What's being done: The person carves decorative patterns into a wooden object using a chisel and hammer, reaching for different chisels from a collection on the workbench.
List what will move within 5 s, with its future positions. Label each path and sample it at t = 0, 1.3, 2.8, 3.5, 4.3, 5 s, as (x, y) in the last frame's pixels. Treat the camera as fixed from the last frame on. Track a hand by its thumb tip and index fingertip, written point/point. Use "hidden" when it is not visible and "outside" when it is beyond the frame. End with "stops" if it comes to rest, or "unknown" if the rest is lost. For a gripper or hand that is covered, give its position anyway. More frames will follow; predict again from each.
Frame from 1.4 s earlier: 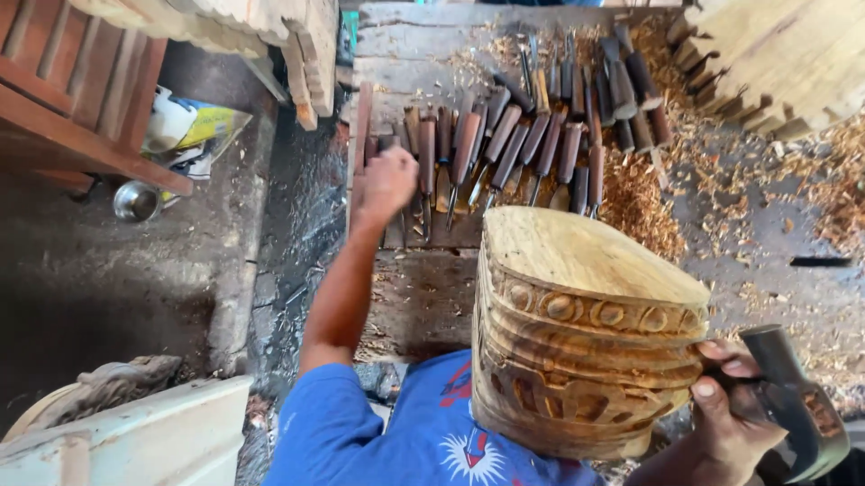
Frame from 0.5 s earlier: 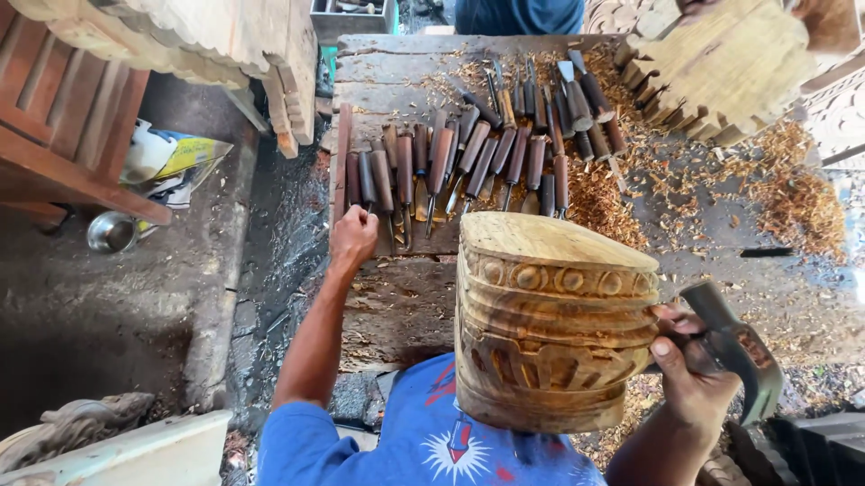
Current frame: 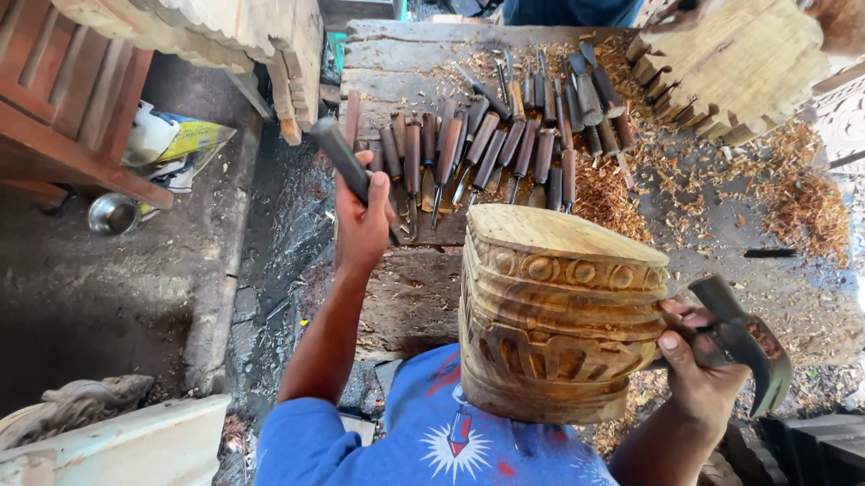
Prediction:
carved wooden block: (558, 313) (506, 257) stops
claw hammer: (733, 344) outside hidden outside outside outside
black-handled chisel: (355, 178) (704, 337) (712, 339) (489, 160) (680, 378) (693, 376)
left hand: (379, 180)/(368, 160) (705, 363)/(708, 318) (701, 374)/(712, 318) (500, 197)/(522, 186) (696, 428)/(711, 369) (700, 418)/(711, 357)
right hand: (670, 337)/(692, 323) (815, 376)/(830, 371) (844, 373)/(853, 378) (815, 366)/(826, 377) (852, 408)/(852, 421) (832, 397)/(831, 412)

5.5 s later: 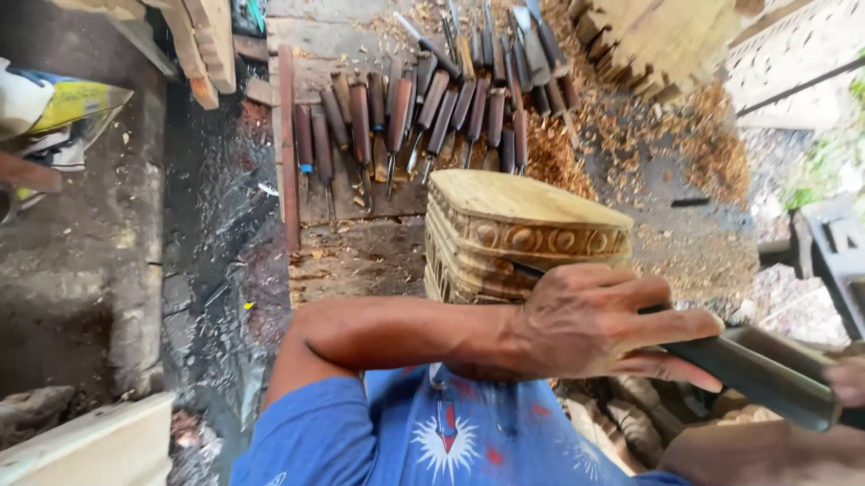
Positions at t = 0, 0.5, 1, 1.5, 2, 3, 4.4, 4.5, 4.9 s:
carved wooden block: (520, 247) (520, 247) (520, 247) (520, 247) (520, 247) (548, 297) (542, 295) (540, 292) (518, 295)
claw hammer: (811, 371) (829, 373) (827, 370) (759, 338) (710, 262) (699, 251) (680, 280) (670, 282) (632, 279)
black-handled chisel: (689, 344) (688, 346) (638, 291) (555, 248) (403, 219) (507, 212) (417, 196) (423, 194) (405, 197)
left hand: (701, 392)/(699, 329) (696, 395)/(694, 333) (620, 327)/(636, 264) (552, 272)/(550, 224) (416, 242)/(398, 182) (541, 240)/(518, 224) (436, 194)/(420, 217) (438, 191)/(422, 216) (425, 197)/(410, 212)
right hand: (784, 353)/(782, 367) (771, 341)/(770, 354) (753, 334)/(753, 349) (701, 321)/(704, 327) (661, 257)/(692, 203) (650, 263)/(658, 231) (668, 288)/(645, 282) (662, 292)/(640, 283) (621, 285)/(613, 272)

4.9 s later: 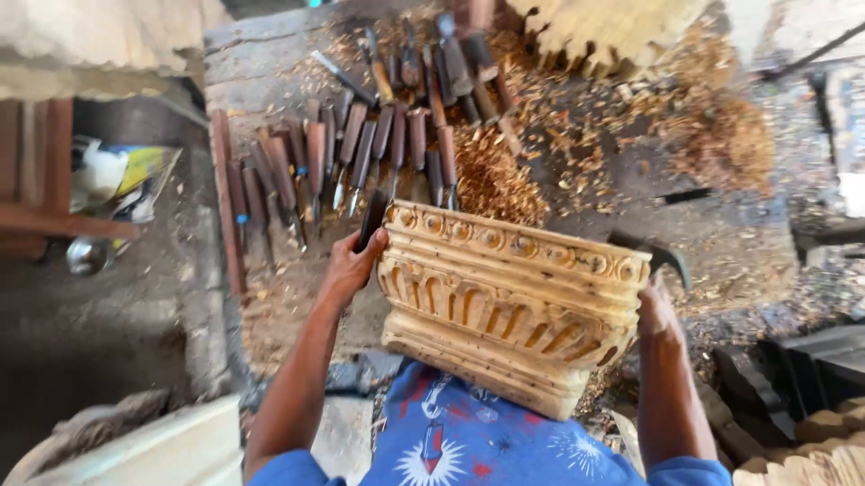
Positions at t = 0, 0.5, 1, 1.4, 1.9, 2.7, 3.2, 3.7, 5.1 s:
carved wooden block: (504, 305) (452, 306) (395, 303) (386, 302) (382, 307) (449, 303) stops
claw hammer: (651, 257) (574, 228) (502, 217) (494, 220) (532, 261) (481, 215) (414, 205) (381, 242) (422, 231)
black-handled chisel: (369, 229) (305, 272) (245, 301) (232, 295) (234, 292) (359, 275) (329, 277) (311, 299) hidden
left hand: (384, 227)/(384, 240) (324, 268)/(328, 277) (267, 296)/(273, 310) (256, 289)/(264, 299) (251, 290)/(253, 309) (409, 270)/(393, 261) (404, 265)/(397, 264) (408, 275)/(402, 268) (426, 269)/(415, 262)
right hand: (636, 267)/(631, 250) (557, 236)/(545, 227) (490, 226)/(479, 224) (483, 231)/(471, 225) (508, 256)/(512, 222) (482, 227)/(497, 213) (432, 228)/(412, 148) (390, 234)/(296, 180) (451, 213)/(370, 127)

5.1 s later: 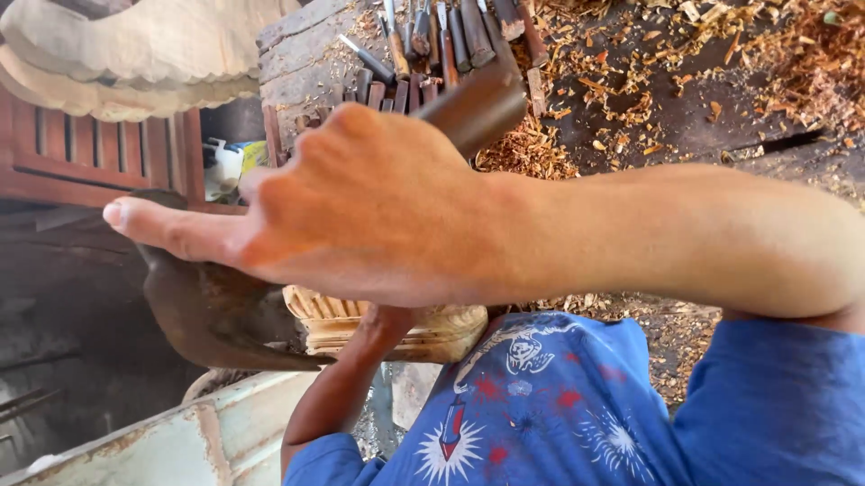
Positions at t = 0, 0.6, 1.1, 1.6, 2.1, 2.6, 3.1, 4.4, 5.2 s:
carved wooden block: (406, 324) (406, 324) (406, 324) (406, 324) (406, 324) (406, 324) (406, 324) (390, 297) (367, 279)
claw hammer: (257, 277) (273, 247) (377, 229) (322, 269) (315, 300) (406, 244) (408, 247) (520, 220) (506, 235)
black-handled chisel: hidden hidden (301, 268) hidden hidden hidden hidden (262, 402) (162, 397)
left hand: (433, 254)/(424, 246) (435, 243)/(425, 235) (396, 248)/(398, 244) (423, 259)/(419, 255) (427, 257)/(424, 255) (439, 251)/(435, 250) (437, 244)/(434, 246) (274, 373)/(269, 375) (177, 349)/(171, 358)
right hand: (311, 246)/(166, 206) (352, 207)/(216, 184) (384, 197)/(256, 153) (283, 301)/(176, 300) (299, 294)/(166, 279) (406, 242)/(296, 211) (399, 233)/(289, 194) (495, 246)/(492, 213) (474, 245)/(482, 223)

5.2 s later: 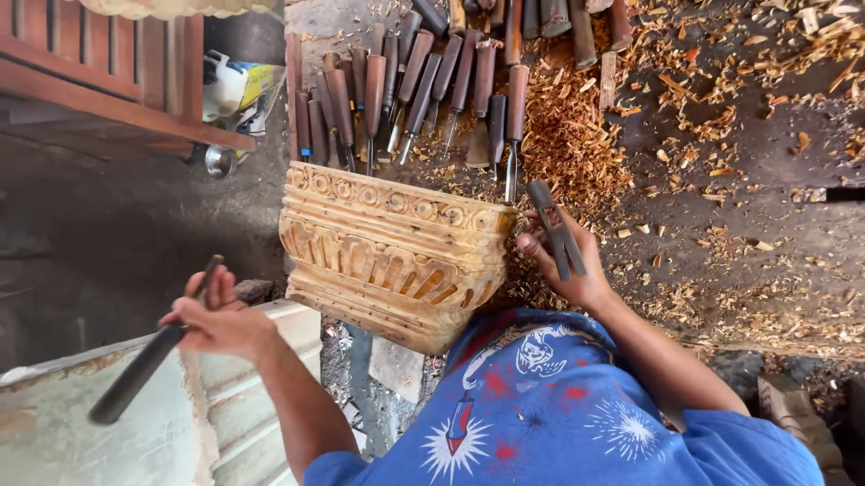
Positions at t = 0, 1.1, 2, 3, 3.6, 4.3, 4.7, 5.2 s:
carved wooden block: (395, 257) (411, 276) stops
claw hammer: (556, 236) (340, 141) (440, 154) (467, 128) (494, 180) (503, 187) (567, 139) (456, 317)
black-handled chisel: (160, 343) (401, 211) (438, 211) (420, 192) (444, 216) (453, 222) (447, 227) (431, 218)
left hand: (181, 296)/(173, 302) (456, 234)/(442, 226) (493, 236)/(483, 230) (469, 231)/(455, 220) (480, 245)/(468, 236) (488, 247)/(472, 236) (477, 241)/(473, 238) (473, 290)/(415, 215)
right hand: (519, 241)/(529, 217) (377, 111)/(309, 63) (469, 116)/(401, 55) (508, 112)/outside (506, 134)/(417, 73) (543, 142)/(455, 82) (592, 158)/(572, 41) (482, 356)/(367, 256)

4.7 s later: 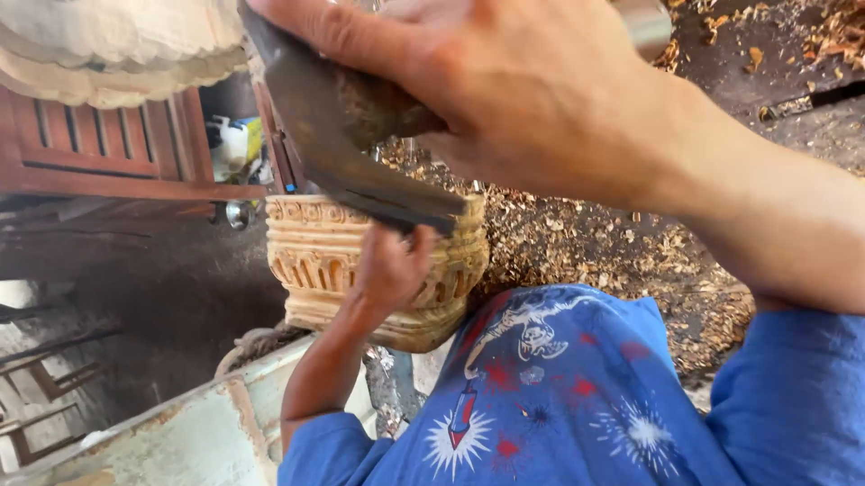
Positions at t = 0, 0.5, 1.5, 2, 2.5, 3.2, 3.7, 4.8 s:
claw hammer: (365, 108) (334, 290) (476, 195) (477, 175) (415, 181) (393, 224) (343, 160) (401, 170)
black-handled chisel: (399, 219) (375, 214) (315, 201) (349, 201) (332, 224) (408, 249) (378, 223) (406, 225)
left hand: (430, 225)/(427, 223) (405, 268)/(326, 213) (375, 212)/(352, 178) (325, 213)/(384, 206) (343, 258)/(396, 247) (363, 270)/(406, 238) (375, 250)/(411, 217) (400, 234)/(432, 213)
right hand: (419, 118)/(296, 28) (384, 322)/(214, 253) (496, 177)/(407, 123) (511, 168)/(416, 97) (439, 174)/(331, 95) (413, 190)/(284, 133) (390, 143)/(262, 28) (428, 152)/(330, 31)

